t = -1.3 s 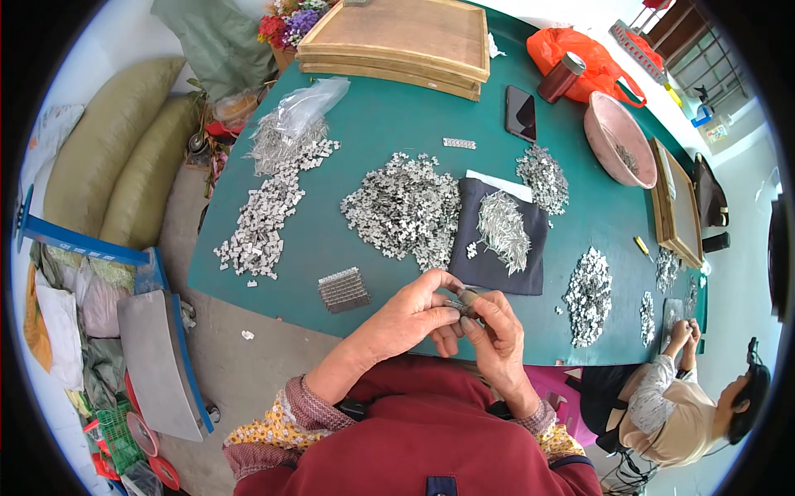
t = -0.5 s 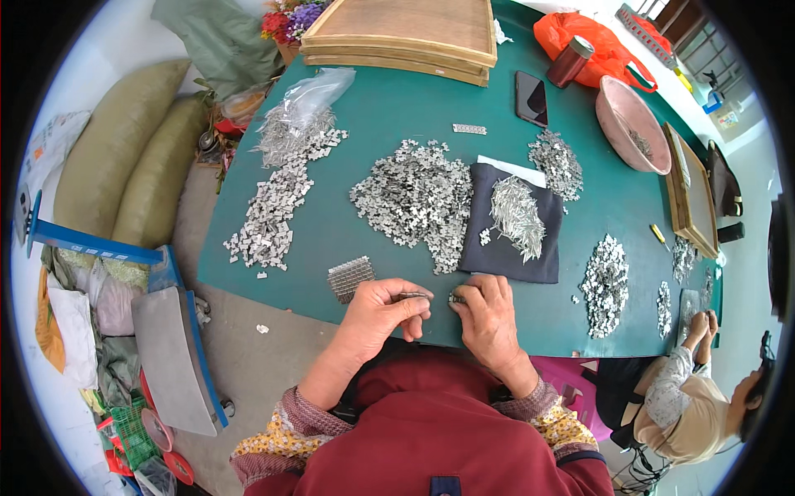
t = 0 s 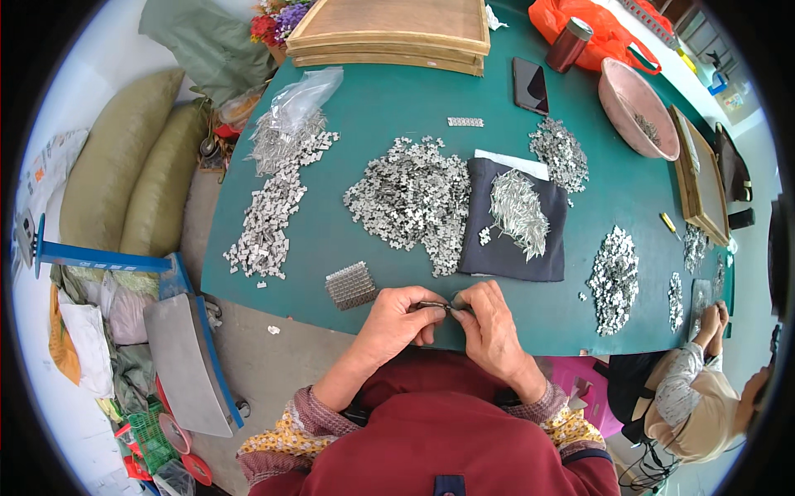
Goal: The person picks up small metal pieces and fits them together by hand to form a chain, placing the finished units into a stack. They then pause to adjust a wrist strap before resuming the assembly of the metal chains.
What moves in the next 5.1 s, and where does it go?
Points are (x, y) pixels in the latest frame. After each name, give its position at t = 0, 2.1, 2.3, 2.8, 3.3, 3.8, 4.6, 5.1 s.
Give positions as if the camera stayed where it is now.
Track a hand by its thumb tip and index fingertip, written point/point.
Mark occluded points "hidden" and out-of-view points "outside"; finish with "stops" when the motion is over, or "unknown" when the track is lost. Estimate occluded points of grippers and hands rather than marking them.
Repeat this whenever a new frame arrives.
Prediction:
silver metal link chain strip: (434, 305) (453, 288) (452, 289) (453, 290) (440, 281) (445, 287) (373, 299) hidden
left hand: (442, 310)/(446, 307) (456, 294)/(461, 294) (456, 295)/(462, 295) (456, 293)/(458, 291) (446, 285)/(453, 285) (442, 295)/(451, 285) (366, 309)/(360, 306) (361, 308)/(337, 272)
right hand: (462, 311)/(462, 301) (475, 287)/(481, 281) (474, 287)/(479, 281) (470, 296)/(472, 287) (461, 297)/(465, 275) (471, 292)/(469, 283) (395, 302)/(389, 291) (378, 303)/(367, 257)

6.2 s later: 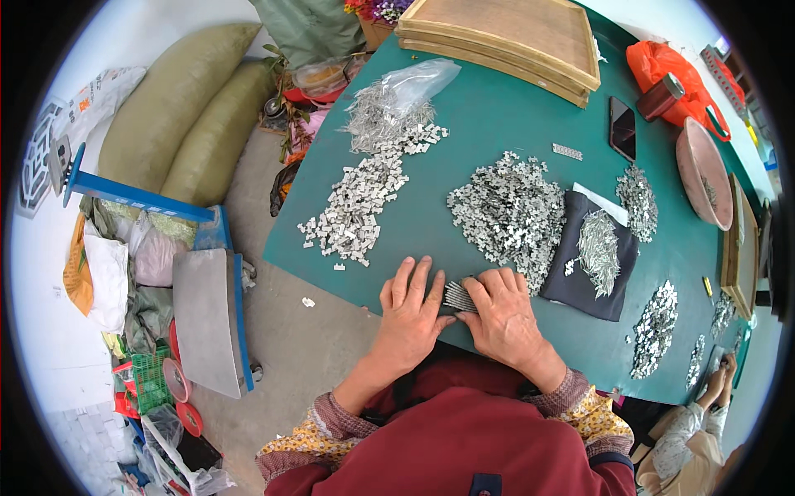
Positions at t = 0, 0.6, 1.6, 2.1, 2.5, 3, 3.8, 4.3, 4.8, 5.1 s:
stack of metal chain strips: (457, 296) (453, 298) (529, 130) (523, 91) (532, 89) stops
silver metal link chain strip: (568, 151) (568, 151) (568, 151) (568, 151) (568, 151) (568, 151) (533, 124) (530, 120) hidden hidden
left hand: (449, 320)/(441, 276) (441, 311)/(447, 278) (432, 295)/(423, 275) (431, 299)/(423, 279) stops
right hand: (468, 315)/(467, 283) (460, 317)/(464, 288) (528, 147)/(537, 131) (524, 106)/(531, 86) (530, 101)/(540, 76) (573, 137)/(576, 126) (533, 126)/(538, 120) (542, 134)/(545, 124) (537, 102)/(544, 91) (533, 100)/(547, 87)

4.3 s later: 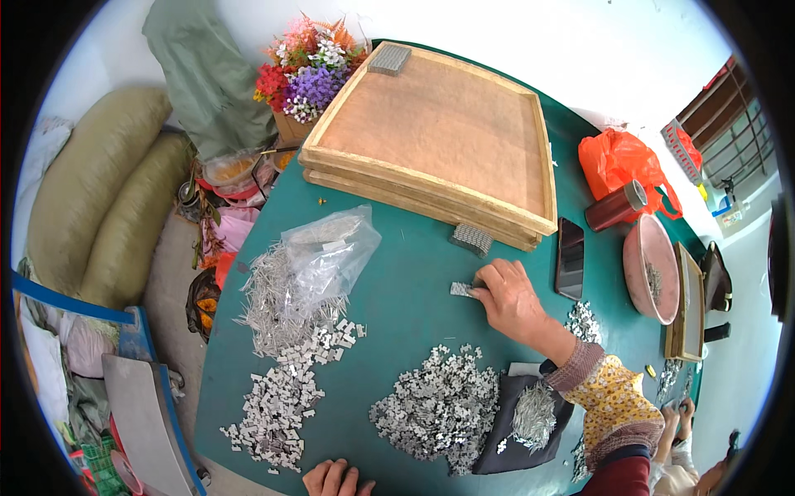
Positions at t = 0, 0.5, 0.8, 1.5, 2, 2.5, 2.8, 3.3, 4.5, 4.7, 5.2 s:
small silver metal link: hidden hidden hidden hidden hidden hidden (351, 472) (382, 478) (381, 421) (383, 404) hidden
few small metal links: hidden hidden hidden hidden hidden hidden (455, 470) (443, 478) (444, 485) stops
left hand: (366, 481)/(356, 470) (366, 482)/(357, 471) (365, 480)/(355, 470) (375, 473)/(363, 463) (294, 464)/(286, 459) (294, 466)/(291, 462) (341, 473)/(348, 466) (379, 493)/(386, 473) (378, 425)/(384, 421) (385, 408)/(390, 405) (411, 399)/(413, 397)
right hand: (476, 293)/(481, 284) (473, 251)/(483, 240) (468, 250)/(488, 233) (551, 356)/(556, 355) (500, 479)/(505, 480) (456, 491)/(459, 490) (459, 472)/(462, 467) (455, 477)/(455, 471) outside outside outside

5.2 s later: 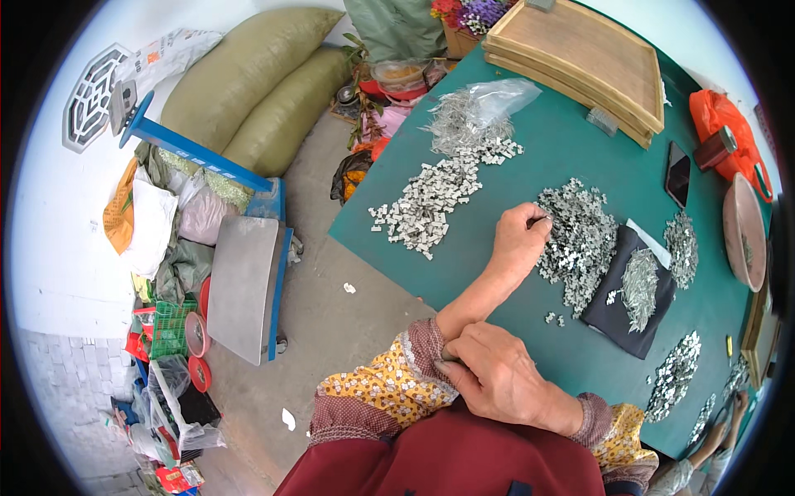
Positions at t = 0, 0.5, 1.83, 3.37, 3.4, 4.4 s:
left hand: (547, 221)/(548, 223) (551, 220)/(551, 224) (707, 345)/(707, 351) (653, 428)/(657, 420) (653, 431)/(656, 422) (581, 192)/(574, 195)
right hand: (445, 370)/(462, 357) (452, 368)/(469, 353) (482, 366)/(473, 343) (498, 388)/(485, 374) (500, 390)/(486, 377) (491, 356)/(500, 340)

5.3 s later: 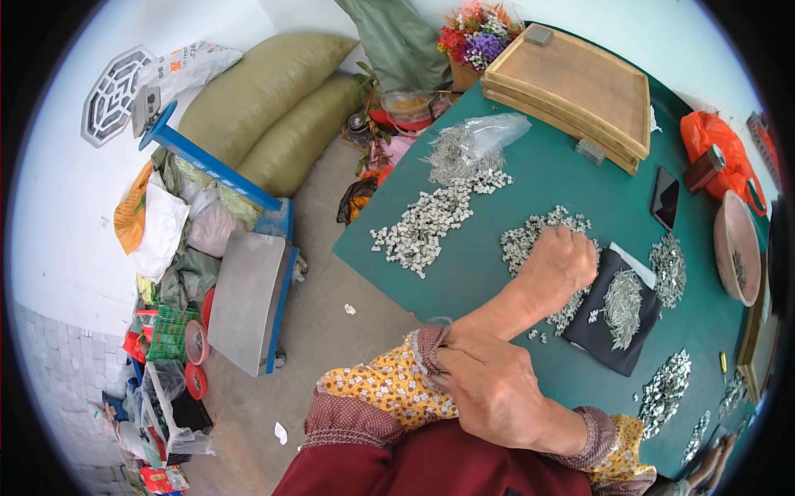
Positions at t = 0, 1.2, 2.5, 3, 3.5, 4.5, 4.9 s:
left hand: (562, 263)/(569, 258) (344, 203)/(512, 287) unknown
right hand: (446, 379)/(443, 358) (445, 383)/(445, 380) (437, 380)/(432, 359) (438, 365)/(416, 352) (438, 356)/(418, 357) (432, 411)/(446, 405) (431, 399)/(442, 395)

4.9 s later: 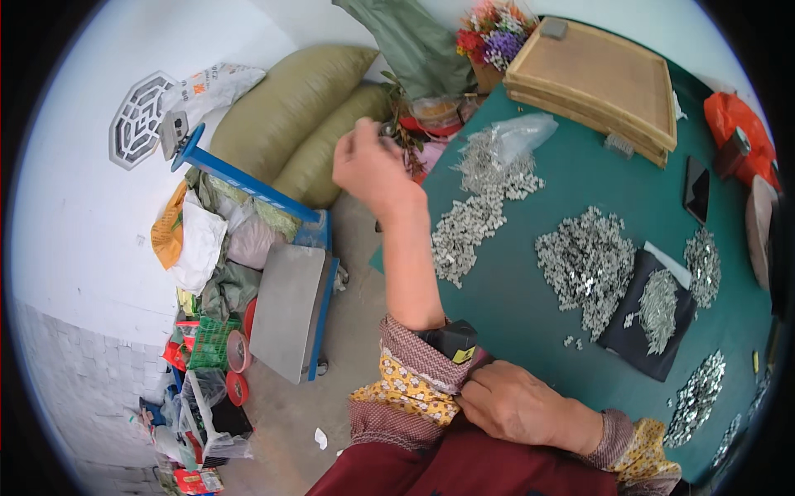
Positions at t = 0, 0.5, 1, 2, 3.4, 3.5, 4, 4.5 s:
left hand: (360, 119)/(378, 129) (568, 192)/(569, 190) (575, 224)/(577, 218) (633, 360)/(633, 359) (648, 482)/(647, 472) (648, 484)/(648, 473) (662, 482)/(661, 470) (679, 451)/(675, 449)
right hand: (467, 406)/(478, 403) (489, 359)/(518, 355) (514, 367)/(527, 364) (524, 409)/(474, 395) (538, 384)/(531, 376) (537, 383)/(530, 375) (531, 350)/(523, 347) (527, 368)/(511, 356)

